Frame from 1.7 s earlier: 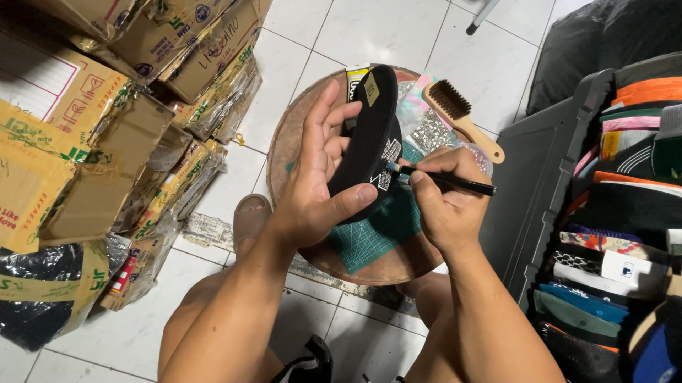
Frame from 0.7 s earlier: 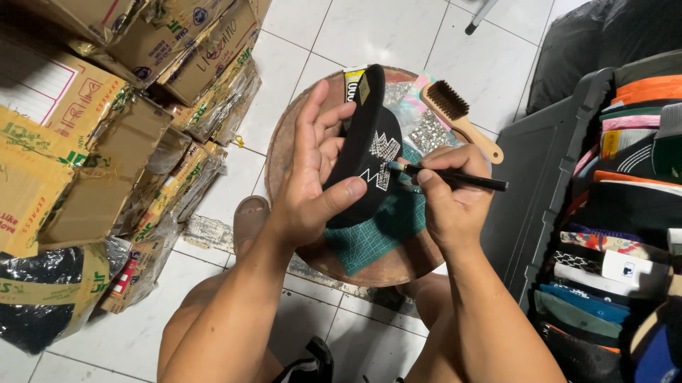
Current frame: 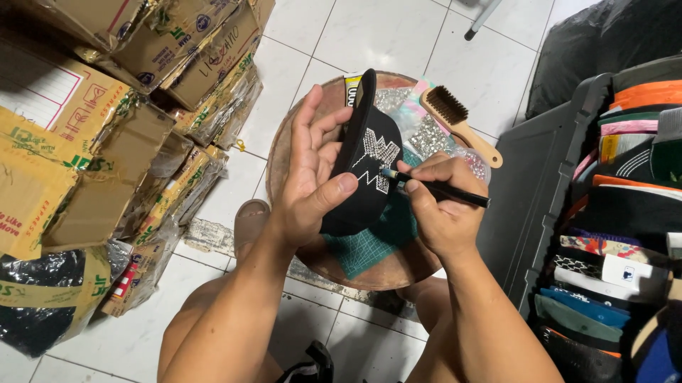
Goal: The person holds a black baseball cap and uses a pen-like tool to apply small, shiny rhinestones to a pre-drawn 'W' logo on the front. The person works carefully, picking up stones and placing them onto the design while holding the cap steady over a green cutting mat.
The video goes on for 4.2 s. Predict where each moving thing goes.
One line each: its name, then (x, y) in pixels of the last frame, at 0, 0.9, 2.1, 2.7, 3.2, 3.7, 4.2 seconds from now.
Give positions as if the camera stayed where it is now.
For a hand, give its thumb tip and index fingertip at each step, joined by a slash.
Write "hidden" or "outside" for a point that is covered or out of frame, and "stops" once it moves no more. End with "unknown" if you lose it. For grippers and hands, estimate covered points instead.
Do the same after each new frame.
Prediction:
black baseball cap with rhinestone logo: (363, 157) (365, 158) (330, 134) (299, 120) (297, 114) (291, 112) (288, 112)
black rhinestone picker pen with blue tip: (435, 187) (452, 182) (510, 151) (499, 163) (455, 179) (402, 186) (400, 181)
left hand: (350, 178)/(314, 91) (343, 175)/(312, 93) (305, 163)/(250, 71) (261, 141)/(202, 62) (258, 133)/(199, 59) (249, 131)/(191, 58) (246, 132)/(190, 58)
right hand: (411, 179)/(417, 181) (430, 174)/(438, 175) (503, 146)/(506, 138) (484, 157)/(486, 151) (421, 176)/(436, 163) (389, 191)/(378, 183) (384, 186)/(384, 187)

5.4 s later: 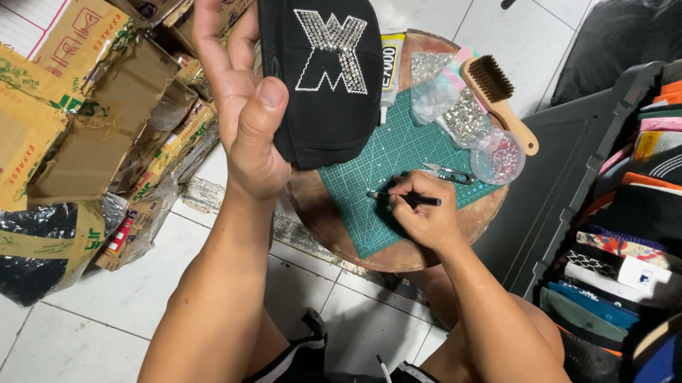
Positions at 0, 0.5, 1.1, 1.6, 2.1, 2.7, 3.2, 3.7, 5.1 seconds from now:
black baseball cap with rhinestone logo: (322, 70) (328, 72) (374, 107) (422, 133) (432, 129) stops
black rhinestone picker pen with blue tip: (405, 198) (410, 193) (475, 170) (513, 170) (497, 180) (492, 183) (496, 179) (489, 179) (497, 179)
left hand: (273, 89)/outside (282, 91)/outside (348, 126)/(303, 12) (403, 162)/(376, 47) (421, 178)/(390, 58) (427, 182)/(395, 57) (429, 181)/(394, 57) (427, 179)/(391, 58) (423, 173)/(386, 55)
right hand: (397, 197)/(394, 198) (404, 193)/(399, 194) (481, 165)/(477, 167) (506, 168)/(500, 165) (485, 171)/(481, 170) (480, 172)/(474, 173) (485, 171)/(481, 169) (476, 170)/(473, 170) (481, 171)/(483, 169)

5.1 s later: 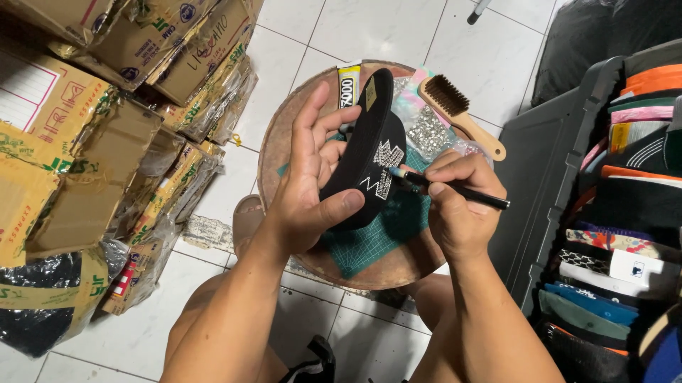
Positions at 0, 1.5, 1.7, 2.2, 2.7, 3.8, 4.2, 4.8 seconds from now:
black baseball cap with rhinestone logo: (369, 151) (388, 142) (384, 117) (349, 102) (333, 82) (365, 100) (373, 104) (332, 103)
black rhinestone picker pen with blue tip: (450, 188) (477, 178) (500, 171) (522, 141) (495, 139) (451, 123) (462, 123) (510, 131)
left hand: (359, 193)/(322, 91) (345, 201)/(325, 91) (346, 199)/(317, 86) (323, 167)/(264, 69) (327, 155)/(252, 65) (382, 215)/(299, 84) (384, 221)/(306, 84) (340, 211)/(253, 71)
right hand: (433, 182)/(436, 180) (471, 177)/(468, 172) (497, 171)/(497, 164) (519, 133)/(515, 123) (462, 132)/(483, 127) (398, 129)/(435, 107) (395, 133)/(447, 106) (488, 119)/(498, 114)

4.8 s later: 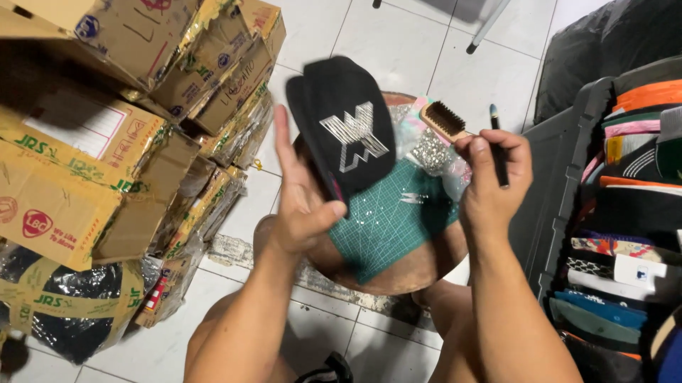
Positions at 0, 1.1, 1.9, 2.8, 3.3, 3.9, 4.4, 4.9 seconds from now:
black baseball cap with rhinestone logo: (344, 128) (290, 116) (291, 137) (300, 139) (301, 140) (305, 141) (344, 162) (363, 172)
black rhinestone picker pen with blue tip: (499, 146) (434, 179) (464, 168) (401, 204) (422, 208) (418, 208) (466, 194) (460, 204)
left hand: (353, 214)/(281, 105) (326, 188)/(242, 114) (319, 189)/(226, 110) (318, 194)/(237, 110) (317, 199)/(239, 112) (322, 201)/(244, 112) (336, 236)/(282, 124) (365, 250)/(309, 136)
right hand: (479, 137)/(487, 132) (424, 190)/(412, 180) (446, 172)/(446, 163) (398, 215)/(386, 209) (416, 210)/(410, 206) (411, 209)/(405, 206) (463, 194)/(459, 189) (448, 200)/(450, 197)

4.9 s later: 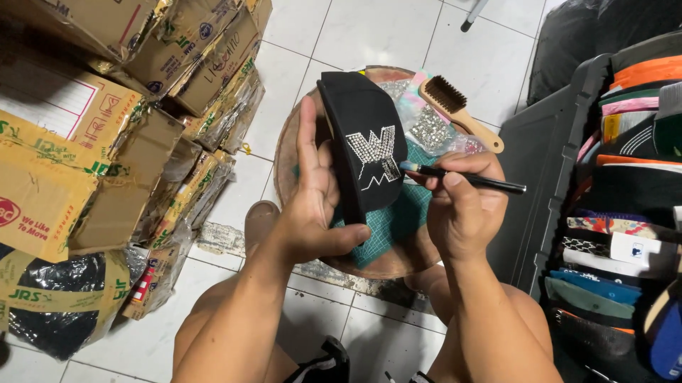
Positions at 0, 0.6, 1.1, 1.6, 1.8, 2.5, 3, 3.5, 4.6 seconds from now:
black baseball cap with rhinestone logo: (362, 143) (362, 142) (364, 142) (365, 142) (365, 142) (365, 140) (368, 143) (320, 117) (291, 101)
black rhinestone picker pen with blue tip: (464, 178) (450, 182) (448, 181) (453, 178) (451, 179) (448, 181) (465, 174) (522, 161) (423, 164)
left hand: (367, 226)/(302, 105) (375, 232)/(308, 107) (380, 231)/(313, 107) (381, 232)/(313, 107) (381, 232)/(313, 106) (379, 227)/(314, 108) (368, 223)/(307, 105) (335, 184)/(247, 84) (313, 168)/(214, 73)
right hand: (451, 174)/(452, 171) (434, 175)/(433, 172) (432, 175)/(431, 173) (438, 172)/(439, 170) (435, 172)/(436, 171) (431, 172)/(431, 173) (453, 170)/(454, 167) (513, 161)/(512, 155) (416, 166)/(416, 162)

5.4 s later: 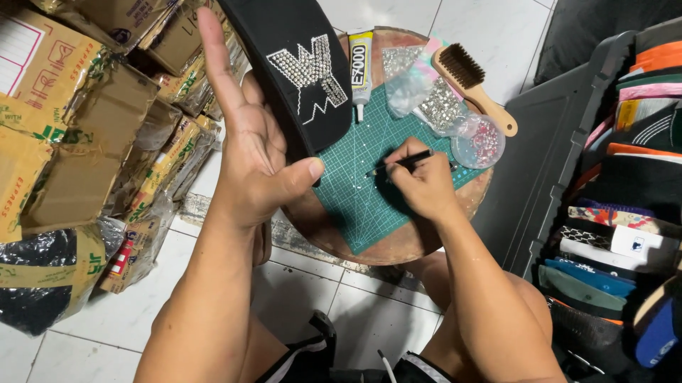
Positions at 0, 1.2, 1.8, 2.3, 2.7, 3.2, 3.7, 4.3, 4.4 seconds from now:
black baseball cap with rhinestone logo: (296, 66) (363, 108) (388, 119) (386, 118) (385, 117) (387, 117) (387, 116) (376, 104) (383, 109)
black rhinestone picker pen with blue tip: (401, 164) (487, 147) (473, 161) (468, 162) (466, 166) (467, 166) (467, 167) (521, 130) (495, 126)
left hand: (319, 157)/(202, 20) (377, 200)/(291, 57) (403, 215)/(323, 70) (406, 215)/(326, 68) (406, 214)/(327, 70) (409, 214)/(326, 70) (405, 213)/(326, 71) (373, 188)/(297, 59) (388, 197)/(308, 65)
right hand: (393, 166)/(387, 166) (484, 147)/(482, 147) (460, 153)/(462, 154) (453, 153)/(456, 156) (453, 160)/(451, 159) (450, 160)/(451, 159) (451, 157)/(451, 159) (504, 122)/(507, 112) (458, 124)/(480, 108)

